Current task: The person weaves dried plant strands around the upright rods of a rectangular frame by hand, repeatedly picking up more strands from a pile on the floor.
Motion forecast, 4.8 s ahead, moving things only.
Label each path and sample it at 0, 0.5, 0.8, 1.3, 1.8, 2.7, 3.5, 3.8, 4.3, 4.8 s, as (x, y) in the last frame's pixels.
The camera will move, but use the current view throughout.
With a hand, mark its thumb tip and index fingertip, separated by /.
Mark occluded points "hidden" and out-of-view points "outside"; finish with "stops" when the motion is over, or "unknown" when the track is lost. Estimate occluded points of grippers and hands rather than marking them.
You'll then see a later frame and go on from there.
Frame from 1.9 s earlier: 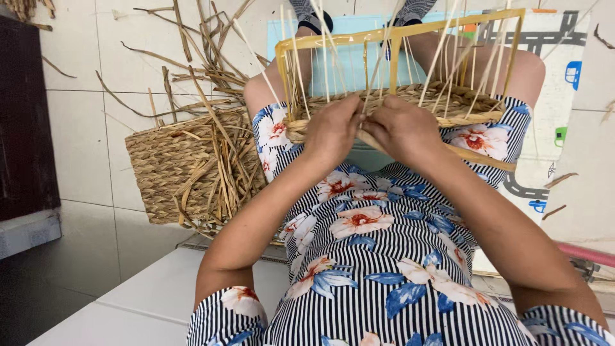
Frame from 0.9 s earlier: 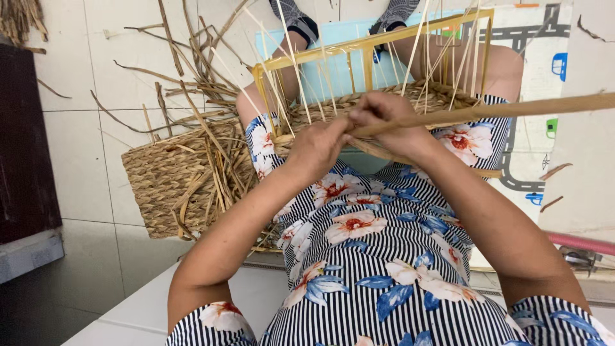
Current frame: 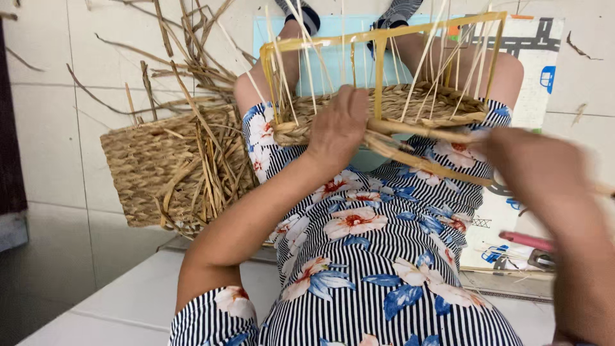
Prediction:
dried plant strand: (452, 136) (484, 128) (499, 131) (396, 158) (512, 177) (402, 144) (393, 137) (413, 152) (464, 171) (460, 168)
long dried plant strand: (432, 167) (468, 182) (505, 114) (456, 116) outside (423, 139) (344, 42) (430, 127) (495, 139) (507, 151)
left hand: (361, 114)/(357, 100) (365, 117)/(367, 112) (375, 129)/(372, 121) (377, 124)/(377, 122) (365, 116)/(363, 107) (368, 124)/(377, 100) (376, 123)/(380, 117) (378, 121)/(381, 121) (378, 129)/(380, 129) (377, 126)/(384, 127)
right hand: (491, 160)/(496, 155) (389, 154)/(389, 138) (403, 119)/(401, 105) (402, 117)/(398, 120) (389, 80)/(396, 78) (432, 120)/(448, 108) (398, 111)/(404, 100) (464, 142)/(469, 139) (579, 145)/(583, 138) (599, 161)/(598, 166)

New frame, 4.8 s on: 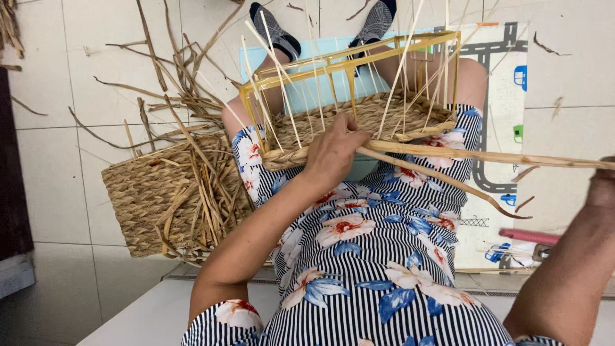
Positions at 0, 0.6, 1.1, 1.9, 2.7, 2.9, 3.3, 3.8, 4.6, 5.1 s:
dried plant strand: (442, 177) (377, 159) (437, 170) (410, 175) (404, 201) (413, 202) (409, 203) (398, 158) (391, 156) (407, 170)
long dried plant strand: (490, 156) (438, 215) (508, 112) (494, 98) (396, 111) (452, 159) (500, 173) (488, 167) (476, 172) (403, 145)
left hand: (360, 142)/(366, 142) (370, 135)/(367, 133) (378, 149)/(374, 147) (360, 146)/(358, 141) (353, 142)/(353, 137) (365, 148)/(367, 142) (366, 139)/(358, 145) (374, 139)/(372, 135) (369, 136)/(367, 139) (379, 139)/(375, 139)
right hand: (585, 158)/(584, 163) (497, 207)/(417, 191) outside/(534, 113) (450, 152)/(460, 136) (381, 139)/(376, 151) (391, 171)/(383, 164) (420, 159)/(423, 152) (409, 170)/(415, 161) (447, 111)/(420, 143) (418, 153)/(427, 143)

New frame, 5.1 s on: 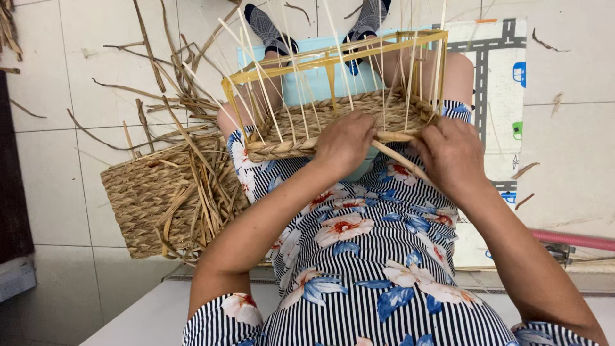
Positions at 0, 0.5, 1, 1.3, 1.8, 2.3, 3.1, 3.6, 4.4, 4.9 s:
dried plant strand: (404, 161) (400, 154) (408, 137) (506, 151) (516, 159) (412, 126) (427, 156) (423, 150) (498, 117) (442, 148)
long dried plant strand: (399, 136) (410, 136) (410, 145) (410, 151) (411, 146) (450, 175) (427, 131) (426, 131) (440, 128) (448, 126)
left hand: (375, 131)/(371, 131) (373, 144)/(379, 134) (372, 138)/(374, 132) (383, 136)/(384, 131) (386, 130)/(391, 121) (391, 142)/(391, 138) (400, 134)/(398, 133) (405, 125)/(407, 121) (415, 127)/(414, 125) (417, 120)/(421, 115)
right hand: (414, 144)/(422, 134) (411, 162)/(418, 156) (391, 146)/(399, 141) (422, 151)/(422, 133) (438, 141)/(442, 136) (424, 125)/(419, 117) (441, 133)/(452, 111) (435, 158)/(442, 143) (437, 134)/(431, 127) (457, 133)/(460, 132)

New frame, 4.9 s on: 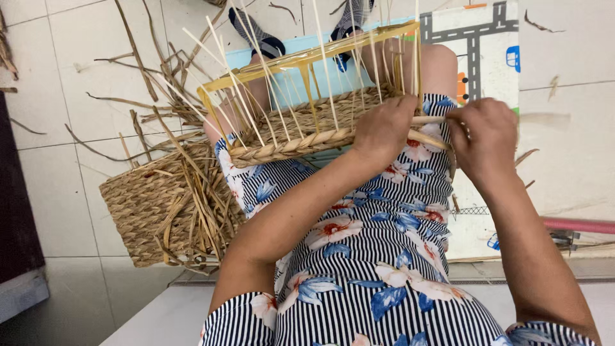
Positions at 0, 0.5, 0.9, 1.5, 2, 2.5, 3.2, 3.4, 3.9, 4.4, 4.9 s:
dried plant strand: (432, 142) (439, 126) (497, 122) (508, 126) (464, 132) (466, 137) (497, 129) (499, 120) (410, 56) (388, 76) (403, 167)
long dried plant strand: (437, 119) (547, 124) (385, 30) (356, 30) (447, 60) (460, 68) (392, 217) (415, 258) (410, 255) (404, 248) (316, 64)
left hand: (406, 114)/(409, 110) (417, 117)/(410, 118) (412, 119)/(406, 117) (412, 120)/(412, 119) (416, 112)/(412, 118) (414, 120)/(410, 122) (421, 121)/(413, 111) (408, 119)/(403, 111) (407, 111)/(402, 108) (388, 113)/(388, 106) (389, 159)/(403, 141)
right hand: (447, 127)/(449, 125) (455, 107)/(461, 103) (409, 75)/(413, 67) (430, 91)/(421, 82) (472, 80)/(474, 74) (478, 77)/(479, 85) (421, 225)/(405, 205) (434, 129)/(427, 126) (412, 100)/(413, 99) (423, 108)/(425, 103) (408, 106)/(420, 102)

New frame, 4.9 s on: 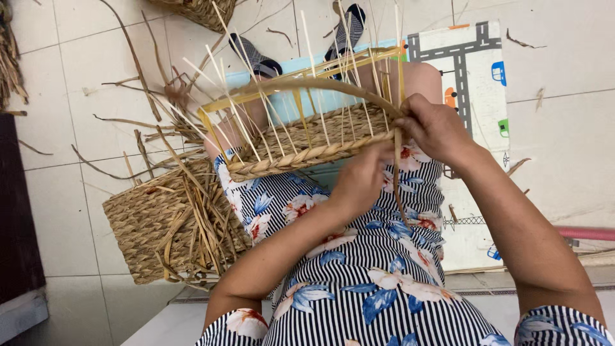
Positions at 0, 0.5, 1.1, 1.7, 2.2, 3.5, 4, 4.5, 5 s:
rectangular basket frame with upright rods and woven base: (307, 115) (307, 114) (305, 116) (309, 114) (305, 114) (348, 106) (348, 96) (337, 102) (321, 111)
dried plant strand: (397, 178) (402, 187) (375, 153) (349, 122) hidden hidden hidden hidden hidden
long dried plant strand: (312, 84) (329, 104) (280, 165) (359, 180) (316, 221) (343, 219) (362, 208) (347, 215) (318, 229)
dried plant strand: hidden hidden hidden hidden hidden (187, 164) (155, 183) (190, 176) (182, 168)
left hand: (383, 170)/(396, 153) (402, 150)/(403, 140) (387, 148)/(386, 139) (328, 218)/(341, 191) (380, 136)/(376, 138) (201, 197)/(202, 199) (172, 211)/(170, 211) (244, 204)/(243, 204) (236, 203)/(235, 201)
right hand: (399, 121)/(410, 116) (390, 127)/(394, 122) (390, 119)/(385, 116) (379, 130)/(382, 125) (389, 143)/(389, 138) (443, 124)/(441, 113) (451, 123)/(444, 118) (425, 130)/(424, 127) (379, 150)/(380, 149)

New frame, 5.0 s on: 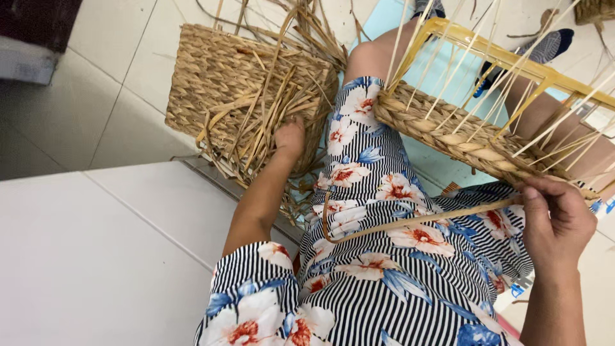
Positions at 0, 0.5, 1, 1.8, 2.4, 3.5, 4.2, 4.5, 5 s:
rectangular basket frame with upright rods and woven base: (500, 113) (504, 121) (504, 121) (504, 121) (494, 117) (485, 120) (477, 120) (482, 119) (486, 118)
long dried plant strand: (423, 219) (422, 222) (422, 222) (422, 222) (430, 214) (528, 244) (413, 122) (437, 106) (534, 144)
dried plant strand: (277, 58) (338, 86) (455, 174) (375, 145) (382, 153) (391, 158) (502, 186) hidden hidden
left hand: (297, 127)/(297, 124) (368, 120)/(385, 114) (341, 158)/(350, 161) (474, 189)/(495, 159) (520, 177)/(526, 174) (519, 182)/(524, 175) (488, 161)/(483, 157) (492, 161)/(496, 153) (520, 178)/(517, 186)
right hand: (531, 192)/(532, 192) (476, 179)/(470, 172) (610, 193)/(577, 189) (510, 195)/(513, 190) (604, 194)/(609, 189) (535, 202)/(537, 195) (549, 173)/(545, 175) (516, 173)/(524, 173) (524, 178)/(530, 173)

